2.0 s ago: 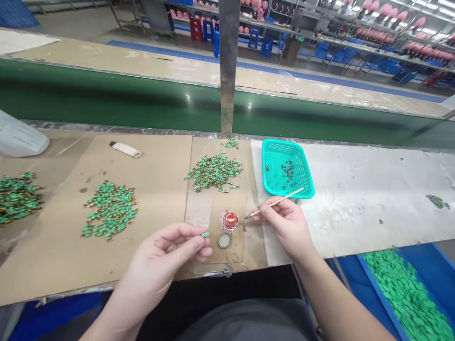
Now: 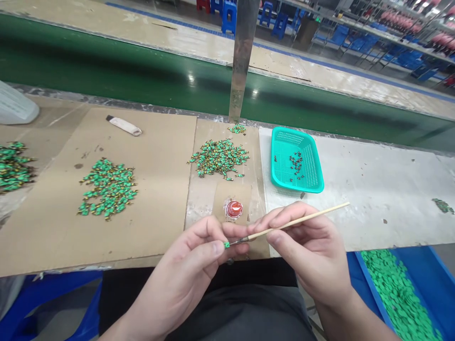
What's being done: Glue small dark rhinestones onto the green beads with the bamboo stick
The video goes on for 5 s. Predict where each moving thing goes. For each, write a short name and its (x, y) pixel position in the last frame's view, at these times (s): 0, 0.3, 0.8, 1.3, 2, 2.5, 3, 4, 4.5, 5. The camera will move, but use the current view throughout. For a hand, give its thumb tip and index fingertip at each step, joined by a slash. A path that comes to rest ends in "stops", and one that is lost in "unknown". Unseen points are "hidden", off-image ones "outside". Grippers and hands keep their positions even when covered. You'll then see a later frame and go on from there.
bamboo stick with dark tip: (291, 224) (294, 225) (311, 237) (315, 239) (312, 232) (313, 233) (309, 232) (284, 171) (280, 161) (306, 190)
small green bead: (227, 244) (228, 245) (230, 249) (230, 250) (229, 251) (228, 251) (227, 251) (197, 234) (208, 237) (219, 240)
left hand: (228, 236)/(222, 254) (231, 236)/(225, 253) (233, 240)/(225, 256) (233, 242)/(226, 257) (230, 243)/(228, 255) (230, 244)/(227, 256) (228, 240)/(226, 254) (202, 231)/(196, 238) unknown
right hand: (266, 230)/(272, 230) (264, 235)/(272, 233) (262, 249)/(266, 249) (265, 250)/(270, 253) (265, 246)/(273, 243) (266, 250)/(276, 246) (264, 246)/(274, 243) (333, 159)/(313, 155) (264, 166)/(268, 166) (275, 183)/(276, 193)

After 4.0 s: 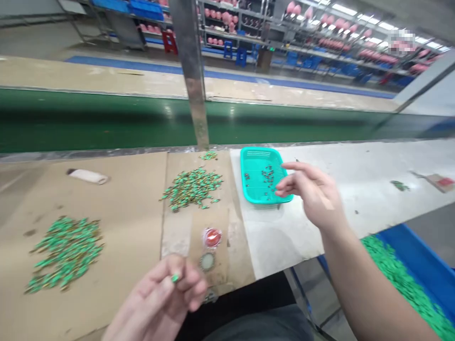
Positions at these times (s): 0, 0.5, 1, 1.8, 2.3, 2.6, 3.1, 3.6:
bamboo stick with dark tip: (260, 188) (258, 177) (278, 205) (265, 284) (262, 287) (268, 289) (266, 296) (263, 296)
small green bead: (175, 278) (186, 279) (197, 280) (225, 292) (220, 297) (220, 299) stops
right hand: (294, 172)/(278, 171) (244, 186)/(248, 184) (250, 205)/(253, 213) (235, 297)/(233, 307) (233, 301)/(226, 307) (230, 303)/(224, 311) (235, 306)/(223, 317) (233, 308)/(220, 322)

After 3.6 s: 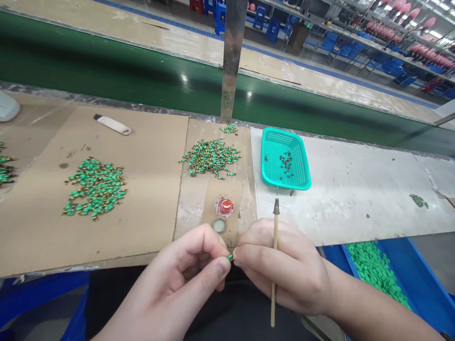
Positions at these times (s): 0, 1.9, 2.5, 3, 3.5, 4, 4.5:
bamboo stick with dark tip: (274, 260) hidden (299, 231) (270, 196) (264, 194) (270, 198) (280, 220)
small green bead: hidden hidden hidden (186, 235) (197, 232) (201, 231) (212, 241)
left hand: (229, 252)/(216, 277) (112, 204)/(105, 208) (81, 220)/(77, 229) (183, 235)/(178, 239) (198, 228)/(192, 238) (203, 225)/(196, 242) (219, 233)/(208, 249)

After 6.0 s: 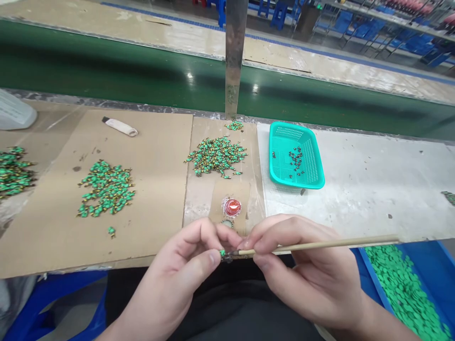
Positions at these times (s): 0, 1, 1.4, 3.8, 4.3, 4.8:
bamboo stick with dark tip: (313, 245) (302, 233) (300, 232) (295, 162) (297, 160) (305, 186)
small green bead: (223, 253) (219, 255) (219, 256) hidden hidden (216, 237)
right hand: (254, 254)/(255, 261) (255, 249)/(257, 251) (253, 250)/(257, 250) (287, 169)/(286, 171) (286, 170)/(289, 166) (282, 189)/(281, 194)

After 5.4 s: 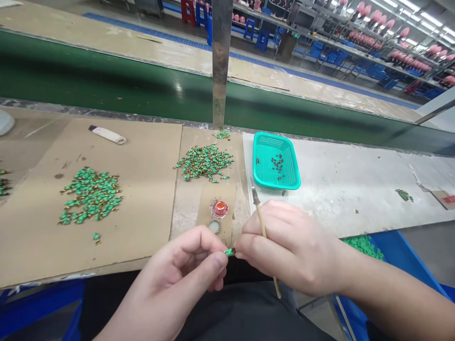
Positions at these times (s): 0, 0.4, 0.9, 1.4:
bamboo stick with dark tip: (266, 241) (258, 238) (247, 240) (266, 243)
right hand: (245, 244)/(243, 259) (242, 239)/(251, 259) (240, 245)/(254, 266) (239, 247)/(241, 263)

